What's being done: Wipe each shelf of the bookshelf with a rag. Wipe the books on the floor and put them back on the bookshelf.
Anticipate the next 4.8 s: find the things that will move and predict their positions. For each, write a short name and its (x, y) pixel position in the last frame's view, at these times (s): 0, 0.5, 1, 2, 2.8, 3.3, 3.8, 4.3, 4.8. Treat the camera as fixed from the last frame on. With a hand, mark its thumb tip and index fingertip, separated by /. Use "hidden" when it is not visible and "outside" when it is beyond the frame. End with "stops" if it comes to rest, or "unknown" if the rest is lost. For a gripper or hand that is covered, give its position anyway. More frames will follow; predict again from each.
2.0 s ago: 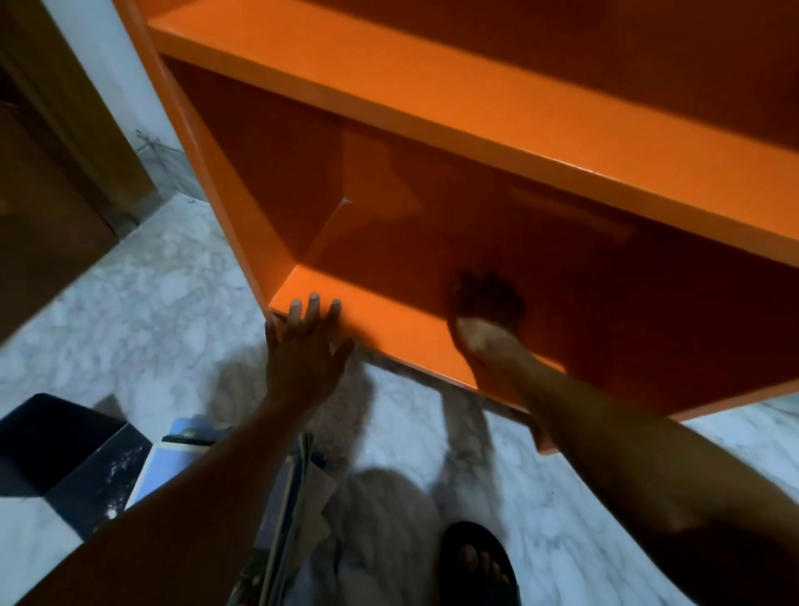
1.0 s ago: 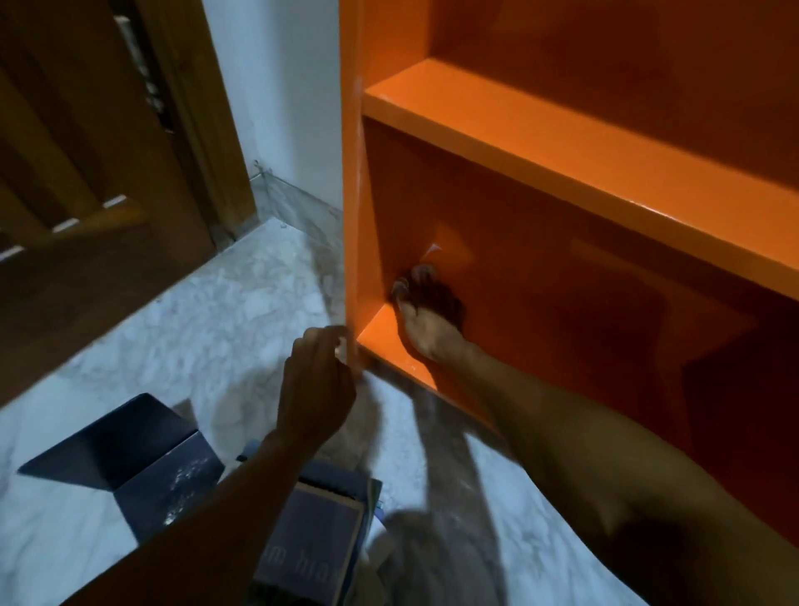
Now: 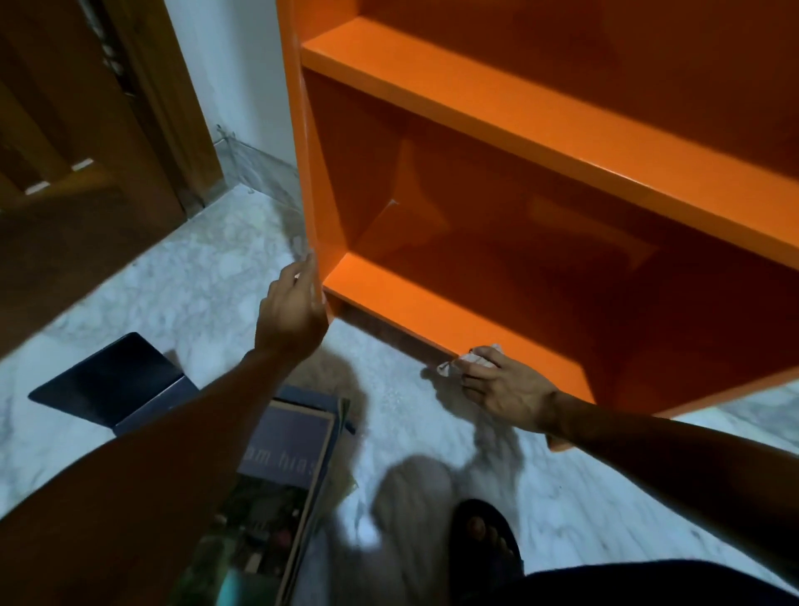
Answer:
white rag with red stripes: (467, 362) (427, 371) (368, 385) (382, 241) (267, 343) (315, 180) (115, 291) (232, 511) (354, 240)
lavender 'kolam hias' book: (262, 500) (262, 500) (271, 476) (261, 398) (147, 201) (195, 301) (241, 249) (150, 187) (204, 248)
left hand: (325, 288)/(313, 255) (262, 454)/(237, 416) (243, 473)/(186, 453) (197, 343)/(201, 339) outside outside/(19, 196) (78, 202)/(112, 160) outside outside

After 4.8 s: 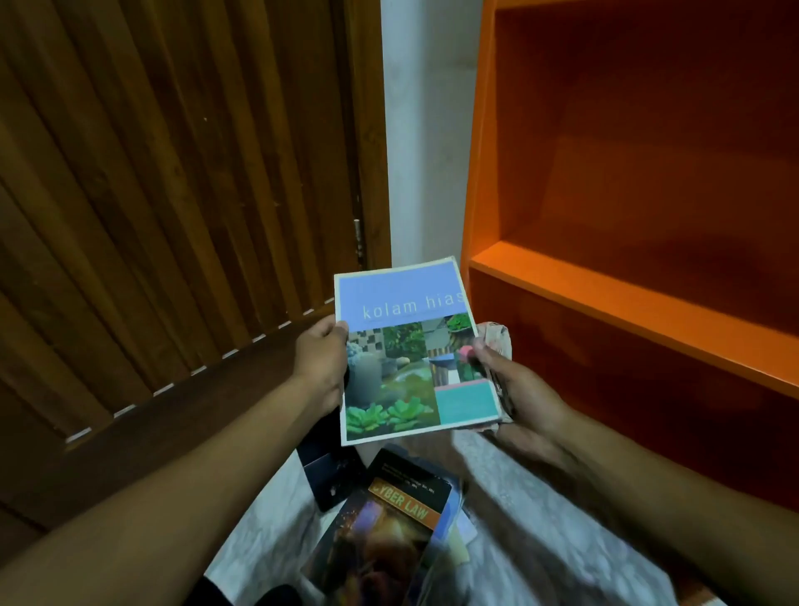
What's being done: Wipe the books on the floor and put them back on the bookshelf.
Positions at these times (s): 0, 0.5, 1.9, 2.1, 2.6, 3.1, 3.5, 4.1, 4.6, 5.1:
white rag with red stripes: (496, 350) (446, 372) (420, 457) (432, 452) (424, 330) (397, 482) (484, 409) (463, 357) (502, 326) (656, 196)
lavender 'kolam hias' book: (412, 350) (410, 370) (392, 350) (380, 377) (439, 392) (379, 336) (382, 337) (426, 370) (454, 308) (546, 163)
left hand: (344, 324)/(360, 316) (426, 327)/(389, 307) (333, 300)/(337, 270) (340, 311)/(345, 291) (408, 327)/(412, 303) (319, 298)/(322, 278) (311, 297)/(318, 278) (431, 321)/(398, 309) (417, 292)/(412, 241) (503, 162)/(501, 109)
right hand: (469, 346)/(449, 358) (440, 393)/(433, 372) (439, 469)/(412, 445) (449, 426)/(430, 422) (436, 360)/(421, 323) (405, 479)/(388, 471) (497, 382)/(478, 383) (453, 379)/(452, 355) (517, 328)/(500, 300) (677, 180)/(675, 155)

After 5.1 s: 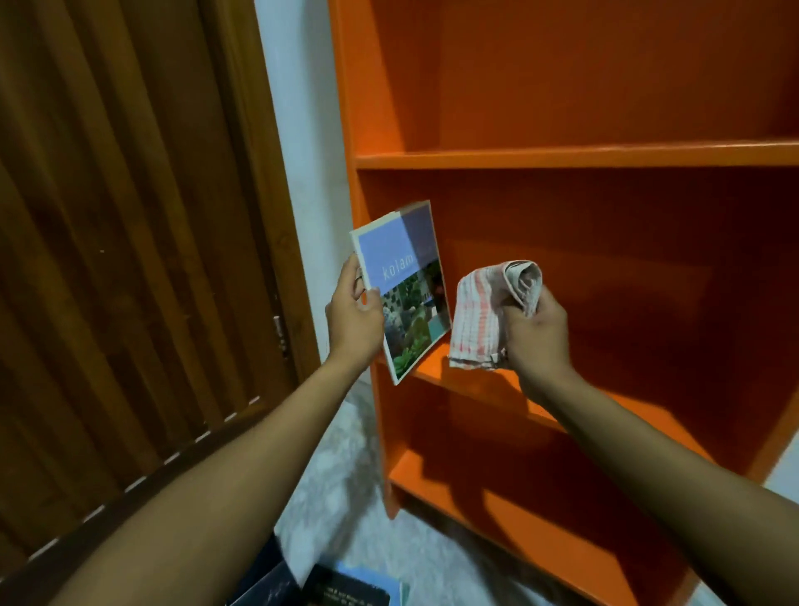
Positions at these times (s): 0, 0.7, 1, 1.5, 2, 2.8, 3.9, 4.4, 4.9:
white rag with red stripes: (489, 312) (497, 315) (501, 311) (464, 349) (374, 477) (375, 486) (401, 469) (369, 452) (344, 600)
lavender 'kolam hias' book: (404, 290) (437, 268) (438, 260) (402, 319) stops
black 'Cyber Law' book: (343, 590) (343, 590) (343, 590) (343, 590) outside outside (333, 582) (337, 511) (304, 508)
left hand: (376, 286)/(367, 245) (408, 298)/(408, 294) (406, 300)/(407, 289) (369, 358)/(370, 346) outside outside (292, 568)/(298, 566) (287, 500)/(299, 488) (251, 505)/(261, 501)
right hand: (503, 297)/(493, 284) (507, 305)/(501, 294) (511, 302)/(506, 309) (473, 340)/(470, 326) (379, 463)/(371, 447) (379, 469)/(370, 454) (404, 452)/(394, 438) (375, 487)/(356, 451) (349, 587)/(323, 563)

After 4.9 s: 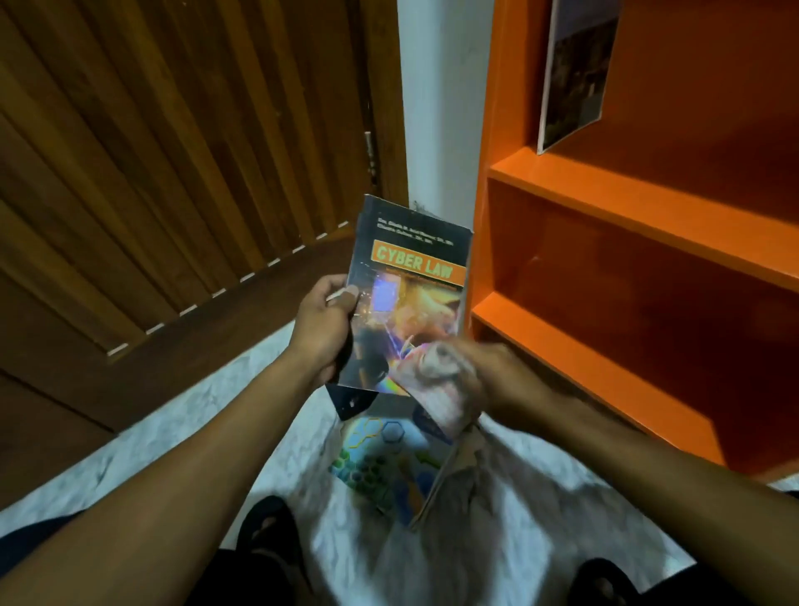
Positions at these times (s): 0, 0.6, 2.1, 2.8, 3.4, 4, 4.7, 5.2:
white rag with red stripes: (439, 381) (439, 280) (420, 331) (497, 240) (431, 360) (405, 333) (406, 356) (480, 293)
black 'Cyber Law' book: (406, 300) (442, 317) (365, 275) (441, 338) (358, 313) (393, 324) (372, 291) (416, 303)
left hand: (354, 289)/(364, 287) (404, 301)/(411, 296) (392, 273)/(374, 260) (402, 273)/(409, 247) (310, 247)/(324, 241) (347, 280)/(362, 269) (339, 264)/(345, 250) (385, 289)/(352, 276)
right hand: (445, 372)/(422, 349) (446, 313)/(432, 275) (420, 350)/(399, 309) (492, 249)/(481, 221) (439, 336)/(427, 337) (427, 357)/(403, 328) (376, 387)/(398, 327) (453, 314)/(454, 281)

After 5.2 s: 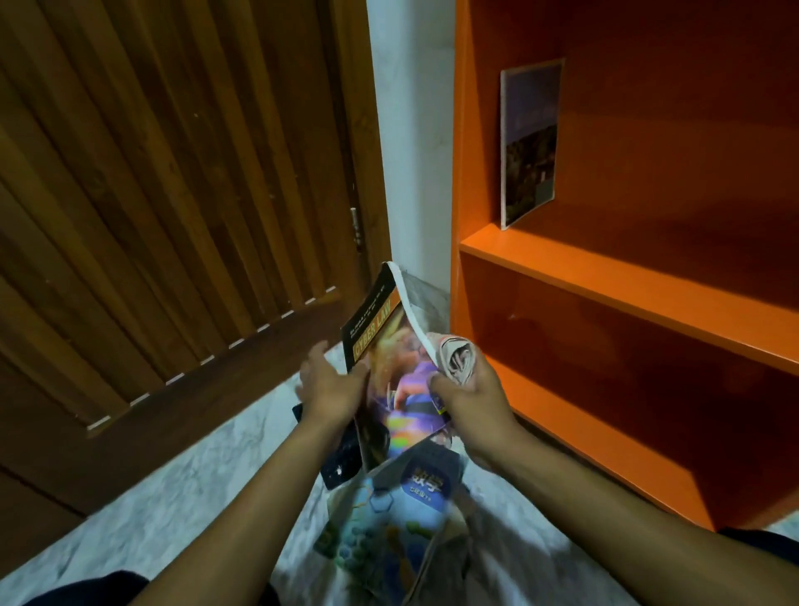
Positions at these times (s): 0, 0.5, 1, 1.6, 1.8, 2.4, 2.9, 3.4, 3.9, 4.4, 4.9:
white rag with red stripes: (454, 359) (562, 275) (652, 195) (625, 236) (576, 263) (435, 391) (461, 385) (487, 367) (472, 299) (395, 412) (463, 300)
black 'Cyber Law' book: (397, 369) (455, 222) (572, 112) (564, 118) (529, 148) stops
blue Chinese math textbook: (391, 519) (391, 519) (391, 519) (391, 519) (391, 519) (401, 506) (403, 501) (376, 417) (403, 375) (366, 340) (388, 386)
left hand: (368, 356)/(337, 344) (395, 273)/(393, 251) (518, 169)/(519, 156) (508, 176)/(501, 172) (473, 223)/(469, 219) (380, 497)/(362, 476) (373, 470)/(364, 461) (367, 393)/(371, 392) (356, 334)/(372, 328) (324, 309)/(339, 306) (378, 343)/(393, 334)
right hand: (432, 379)/(431, 348) (562, 267)/(559, 257) (690, 152)/(679, 152) (651, 208)/(642, 202) (598, 232)/(588, 228) (455, 366)/(445, 368) (473, 359)/(463, 374) (498, 343)/(484, 348) (468, 316)/(458, 271) (418, 432)/(384, 404) (447, 305)/(445, 275)

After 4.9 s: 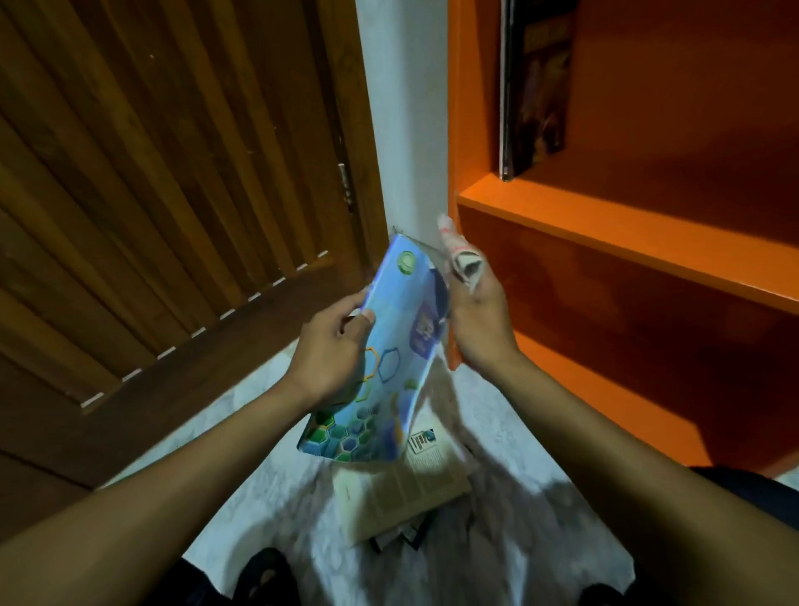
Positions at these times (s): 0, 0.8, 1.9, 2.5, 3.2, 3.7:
white rag with red stripes: (462, 257) (390, 409) (384, 378) (475, 265) (414, 392) (388, 340)
blue Chinese math textbook: (378, 356) (306, 294) (338, 306) (387, 386) (310, 360) (367, 368)
left hand: (371, 308)/(387, 297) (270, 265)/(288, 256) (356, 319)/(346, 284) (359, 299)/(352, 248) (300, 279)/(296, 234) (345, 288)/(348, 249)
right hand: (445, 263)/(442, 230) (388, 404)/(370, 402) (379, 386)/(364, 356) (458, 269)/(444, 248) (418, 352)/(412, 360) (380, 370)/(361, 326)

